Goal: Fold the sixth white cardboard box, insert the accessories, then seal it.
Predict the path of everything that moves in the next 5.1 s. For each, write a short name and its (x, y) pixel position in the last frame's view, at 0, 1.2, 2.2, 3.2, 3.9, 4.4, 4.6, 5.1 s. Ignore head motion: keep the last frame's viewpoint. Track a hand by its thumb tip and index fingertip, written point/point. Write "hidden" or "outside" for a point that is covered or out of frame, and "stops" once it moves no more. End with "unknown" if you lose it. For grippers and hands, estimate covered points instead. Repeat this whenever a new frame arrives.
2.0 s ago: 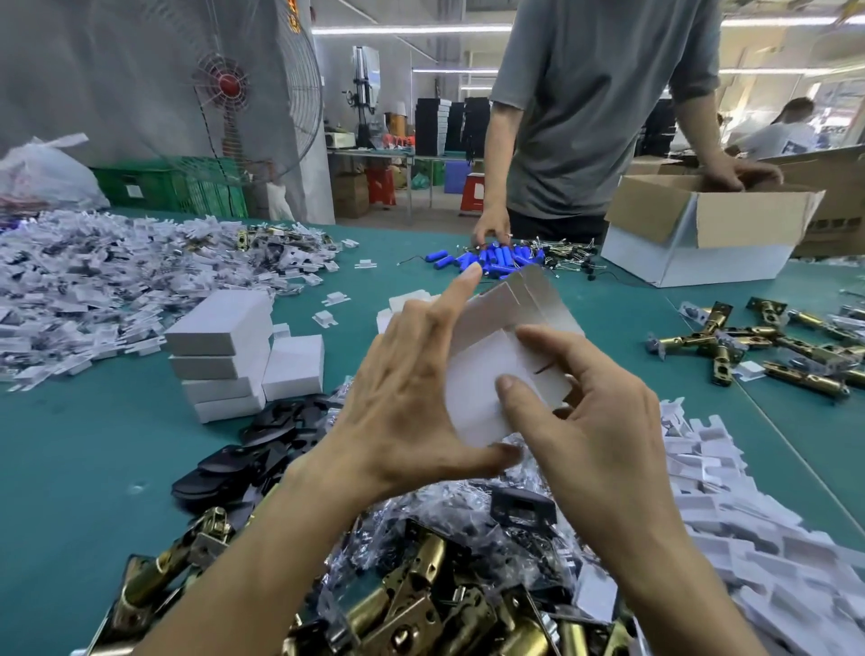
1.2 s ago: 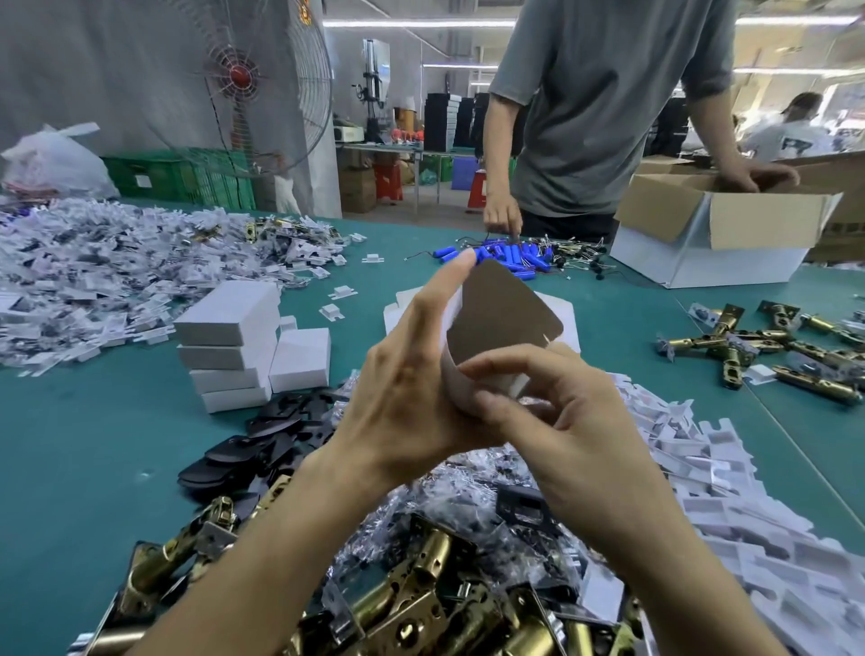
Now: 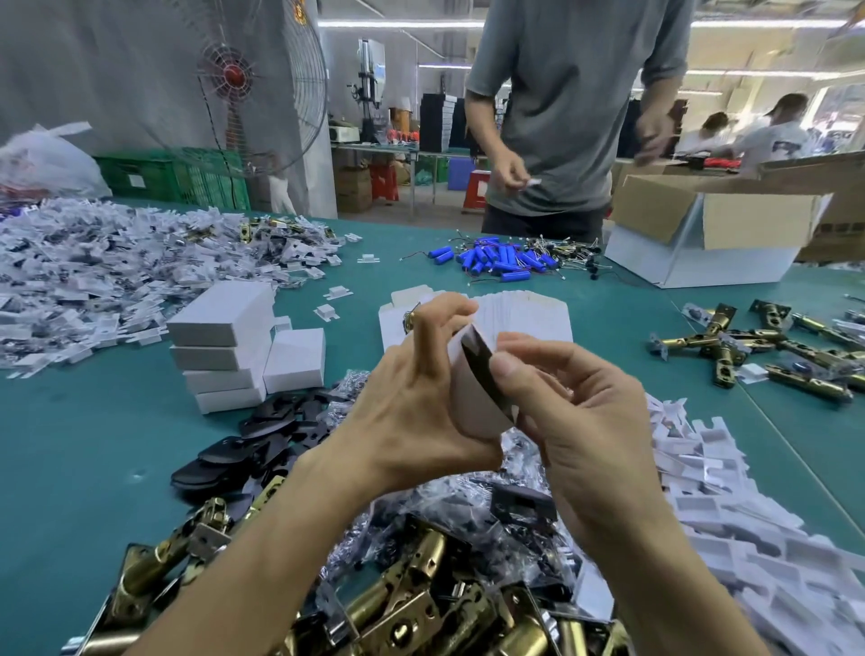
white cardboard box: (476, 385) (466, 375) (495, 415) (491, 408) (504, 404) (495, 409) (496, 411) (524, 336)
left hand: (499, 433)/(476, 314) (510, 406)/(485, 295) (538, 385)/(508, 306) (526, 415)/(507, 287) (526, 400)/(510, 341) (504, 350)/(487, 263) (502, 355)/(507, 296) (460, 301)/(448, 252)
right hand: (489, 365)/(495, 351) (508, 378)/(488, 335) (565, 341)/(548, 320) (534, 368)/(537, 323) (554, 376)/(572, 295) (544, 364)/(550, 306) (541, 372)/(546, 317) (527, 368)/(556, 312)

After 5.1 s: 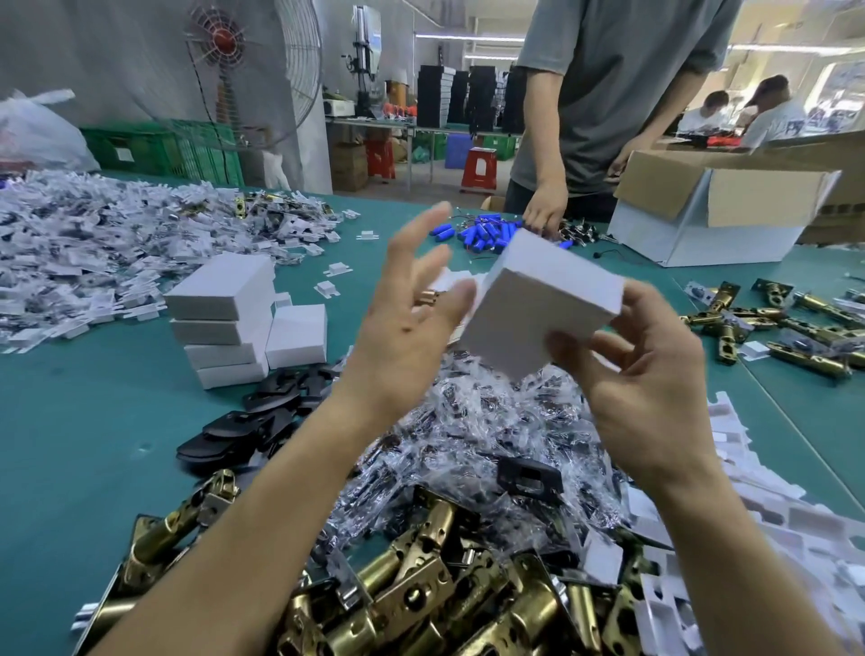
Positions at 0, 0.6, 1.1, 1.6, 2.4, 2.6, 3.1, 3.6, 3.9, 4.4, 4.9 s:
white cardboard box: (538, 306) (405, 284) (352, 277) (485, 337) (495, 377) (493, 380) (409, 274) (432, 270) (492, 319) (517, 360) (416, 273)
brass door latch: (432, 533) (432, 533) (426, 523) (677, 288) (561, 322) hidden hidden hidden hidden hidden hidden
white plastic insert: hidden hidden hidden hidden hidden hidden hidden (631, 391) (593, 246) hidden hidden
left hand: (473, 270)/(461, 218) (410, 241)/(397, 244) (364, 229)/(366, 222) (508, 397)/(500, 293) (528, 435)/(538, 324) (530, 432)/(535, 314) (429, 291)/(459, 243) (495, 338)/(477, 307) (506, 390)/(505, 289) (531, 425)/(535, 328) (451, 273)/(446, 294)
right hand: (540, 339)/(572, 281) (455, 477)/(439, 451) (427, 517)/(398, 481) (618, 302)/(635, 264) (523, 355)/(521, 284) (535, 326)/(515, 286) (636, 406)/(614, 378) (626, 377)/(611, 354) (633, 243)/(664, 196) (554, 331)/(519, 318) (519, 361)/(493, 364)

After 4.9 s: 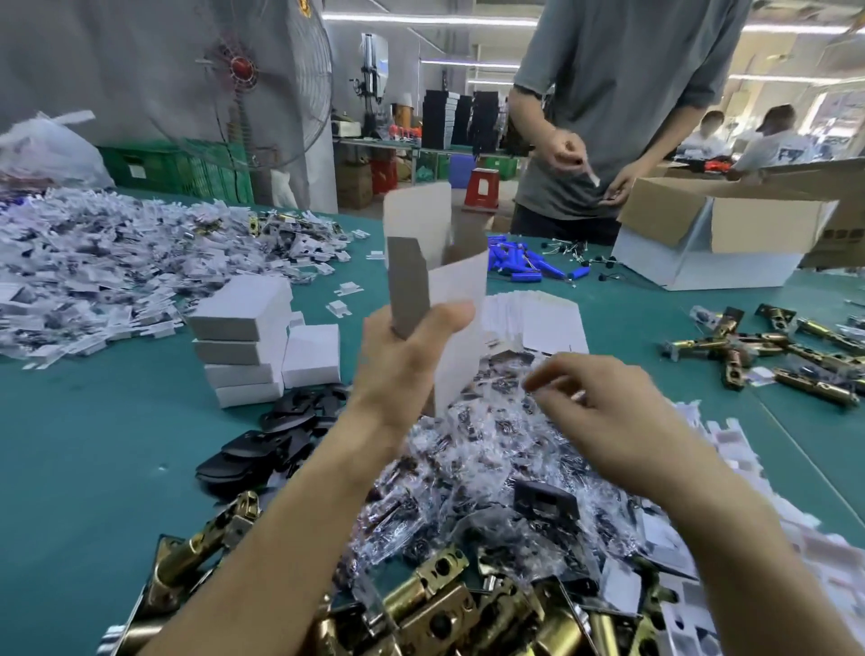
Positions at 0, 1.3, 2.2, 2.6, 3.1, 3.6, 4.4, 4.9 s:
white cardboard box: (443, 304) (377, 258) (450, 306) (468, 327) (464, 334) (414, 291) (470, 351) (468, 349)
black strike plate: hidden (369, 428) (566, 322) (476, 287) hidden hidden hidden hidden
left hand: (479, 306)/(470, 323) (412, 260)/(388, 243) (471, 349)/(464, 309) (483, 376)/(483, 321) (497, 384)/(483, 326) (456, 327)/(440, 298) (490, 392)/(491, 346) (490, 390)/(491, 350)
right hand: (537, 388)/(512, 391) (359, 451)/(345, 431) (590, 314)/(582, 296) (486, 258)/(479, 242) (470, 275)/(448, 268) (426, 490)/(442, 451) (493, 299)/(511, 291) (511, 322)/(500, 309)

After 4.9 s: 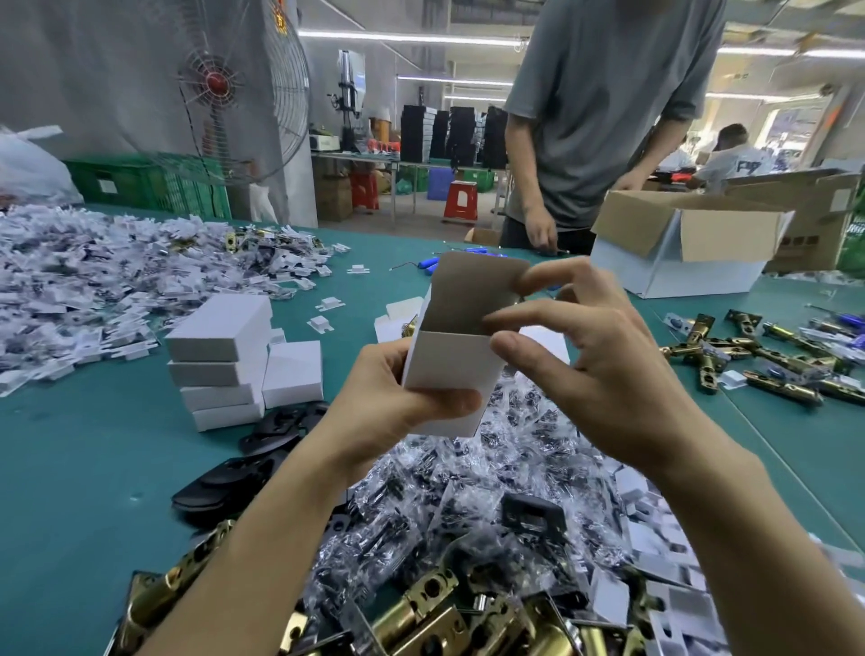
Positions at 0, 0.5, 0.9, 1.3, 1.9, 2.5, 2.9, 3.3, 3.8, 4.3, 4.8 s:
white cardboard box: (453, 365) (502, 427) (514, 444) (508, 449) (496, 455) (502, 460) (500, 462) (499, 464) (494, 461) (486, 358) (321, 349)
left hand: (475, 406)/(475, 365) (501, 430)/(506, 401) (517, 437)/(484, 335) (495, 437)/(480, 393) (489, 433)/(484, 404) (495, 454)/(463, 407) (504, 422)/(491, 393) (480, 419)/(481, 406) (490, 414)/(498, 388) (458, 340)/(440, 322) (329, 359)/(282, 354)
right hand: (494, 338)/(482, 325) (539, 418)/(542, 363) (532, 429)/(530, 366) (536, 436)/(523, 410) (524, 437)/(507, 412) (529, 407)/(526, 395) (522, 418)/(516, 405) (531, 427)/(522, 408) (518, 431)/(509, 405) (542, 376)/(543, 337) (501, 403)/(499, 363)

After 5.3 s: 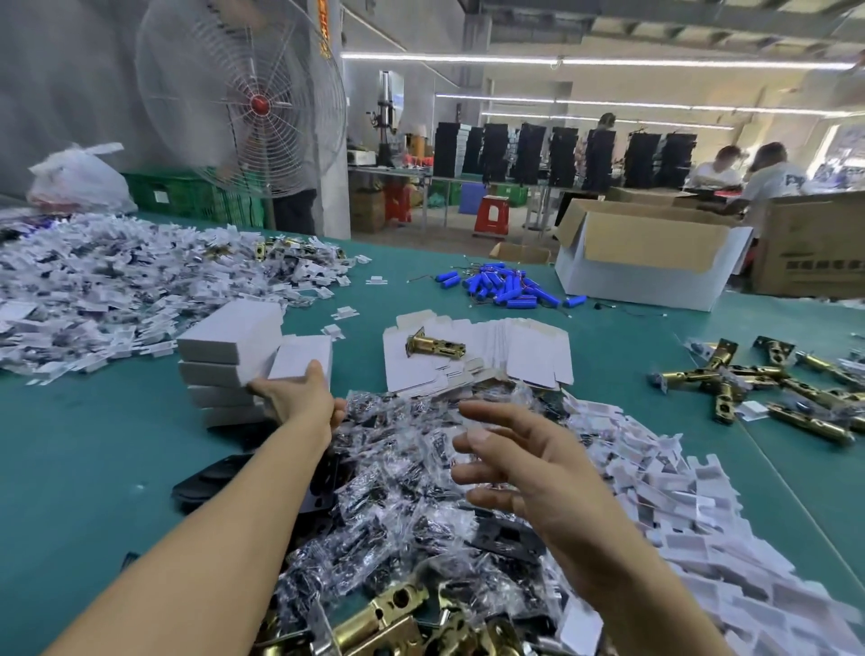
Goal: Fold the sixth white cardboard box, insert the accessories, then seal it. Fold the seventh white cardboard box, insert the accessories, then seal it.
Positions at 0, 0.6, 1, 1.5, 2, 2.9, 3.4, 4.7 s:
white cardboard box: (300, 363) (316, 355) (318, 359) (306, 352) (298, 359) stops
white cardboard box: hidden hidden hidden hidden (423, 370) (423, 369) (414, 363) (507, 394)
brass door latch: (435, 346) (435, 346) (435, 346) (435, 346) (435, 346) (435, 346) (442, 343) (363, 365)
left hand: (306, 365)/(258, 373) (347, 389)/(338, 355) (315, 403)/(336, 367) (313, 402)/(332, 366) (424, 379)/(386, 370) (391, 352)/(409, 355) (371, 335)/(402, 323) (498, 384)/(487, 390)
right hand: (467, 433)/(458, 410) (485, 430)/(474, 408) (481, 437)/(468, 421) (484, 438)/(469, 426) (483, 459)/(475, 454) (484, 462)/(474, 457) (484, 463)/(474, 456) (580, 375)/(519, 387)

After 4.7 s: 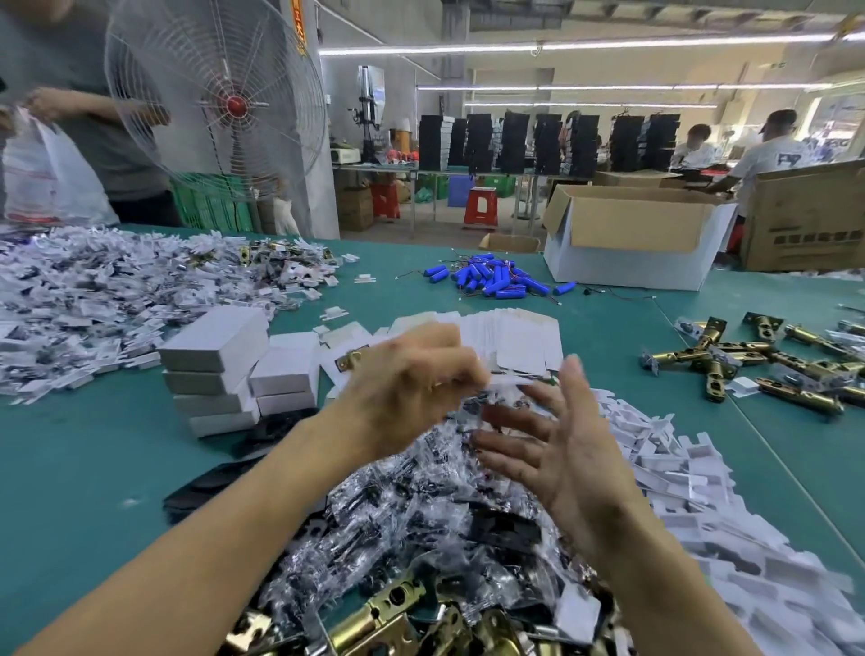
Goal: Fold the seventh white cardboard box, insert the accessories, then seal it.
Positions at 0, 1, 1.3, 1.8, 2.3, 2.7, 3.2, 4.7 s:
white cardboard box: (493, 384) (419, 408) (445, 424) (418, 371) (472, 377) (471, 381) (454, 395) (440, 398)
left hand: (483, 375)/(473, 382) (437, 315)/(493, 373) (478, 349)/(518, 403) (465, 388)/(404, 306) (485, 432)/(479, 330) (468, 448)/(455, 373) (450, 461)/(465, 324) (484, 431)/(457, 349)
right hand: (562, 361)/(505, 377) (412, 478)/(430, 366) (440, 436)/(445, 350) (460, 442)/(443, 347) (444, 410)/(456, 372) (460, 389)/(464, 342) (456, 403)/(469, 378) (434, 418)/(441, 378)

